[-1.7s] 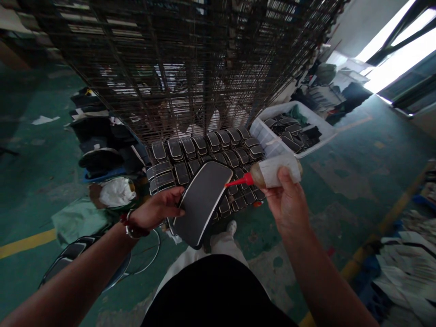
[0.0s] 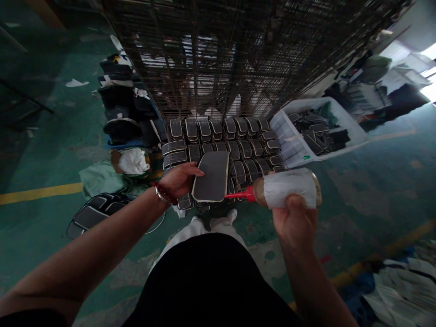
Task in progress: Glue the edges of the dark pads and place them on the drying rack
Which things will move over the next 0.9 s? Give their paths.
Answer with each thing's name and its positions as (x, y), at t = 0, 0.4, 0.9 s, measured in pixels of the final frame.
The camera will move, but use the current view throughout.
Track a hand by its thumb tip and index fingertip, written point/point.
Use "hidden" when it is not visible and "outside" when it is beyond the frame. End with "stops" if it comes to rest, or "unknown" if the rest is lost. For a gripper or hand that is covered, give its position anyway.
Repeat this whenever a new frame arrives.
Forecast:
glue bottle with red nozzle: (285, 190) (261, 186) (278, 157)
dark pad with white edging: (212, 176) (213, 173) (232, 186)
left hand: (204, 176)/(211, 166) (205, 173)/(209, 164) (224, 193)/(227, 179)
right hand: (291, 194)/(295, 175) (277, 179)/(268, 177) (282, 156)/(288, 149)

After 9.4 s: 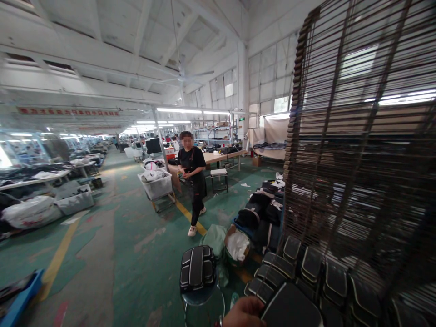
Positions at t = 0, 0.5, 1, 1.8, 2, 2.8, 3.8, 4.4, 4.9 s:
dark pad with white edging: (292, 311) (292, 312) outside outside outside outside outside outside outside
left hand: outside/(265, 318) outside/(267, 324) (276, 321)/(275, 312) outside outside outside outside/(290, 326) (295, 326)/(294, 316) outside/(303, 326)

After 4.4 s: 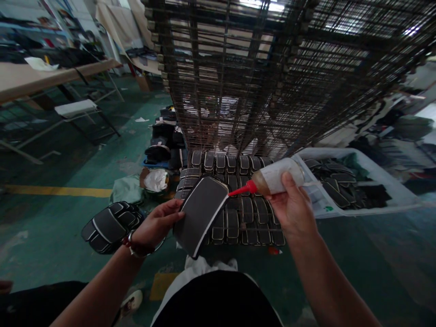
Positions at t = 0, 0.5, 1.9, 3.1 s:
glue bottle with red nozzle: (276, 177) (272, 174) (251, 198) (244, 198)
dark pad with white edging: (201, 215) (205, 215) (200, 210) (196, 197)
left hand: (187, 214)/(187, 208) (194, 216)/(193, 209) (193, 202)/(192, 198) (182, 200)/(185, 192)
right hand: (284, 171)/(281, 171) (278, 168)/(277, 170) (255, 199)/(256, 185) (246, 202)/(249, 187)

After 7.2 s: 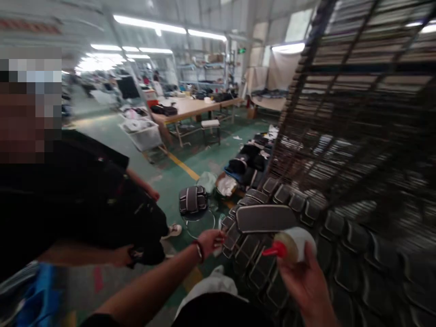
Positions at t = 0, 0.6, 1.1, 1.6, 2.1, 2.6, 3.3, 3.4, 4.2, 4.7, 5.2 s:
glue bottle with red nozzle: (293, 246) (293, 243) (395, 243) (394, 250) (388, 254) (394, 257) (366, 258) (361, 258) (332, 268) (314, 263) (346, 234)
dark pad with white edging: (266, 219) (262, 218) (265, 229) (267, 232) (267, 232) (268, 232) (269, 233) (269, 234) (264, 228) (264, 221) (283, 237)
right hand: (302, 239)/(297, 235) (299, 233)/(293, 229) (420, 246)/(417, 241) (412, 250)/(411, 250) (408, 252)/(404, 251) (414, 256)/(409, 255) (381, 258)/(381, 256) (373, 257)/(376, 256) (333, 277)/(354, 260) (331, 263)/(325, 257) (348, 232)/(364, 236)

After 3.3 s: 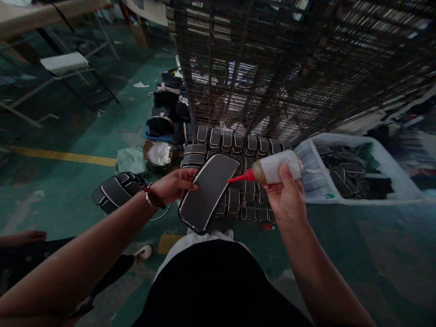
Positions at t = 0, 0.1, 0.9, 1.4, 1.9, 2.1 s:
glue bottle with red nozzle: (275, 169) (273, 171) (260, 195) (248, 194) (261, 157) (253, 174)
dark pad with white edging: (208, 192) (208, 192) (203, 188) (201, 180) (221, 187) (218, 182)
left hand: (199, 191)/(206, 179) (198, 190)/(206, 178) (196, 182)/(203, 172) (194, 176)/(198, 168) (214, 189)/(219, 176) (212, 183)/(218, 171)
right hand: (284, 165)/(281, 161) (280, 167)/(279, 164) (264, 204)/(271, 178) (258, 188)/(253, 183) (263, 156)/(271, 151) (257, 172)/(263, 161)

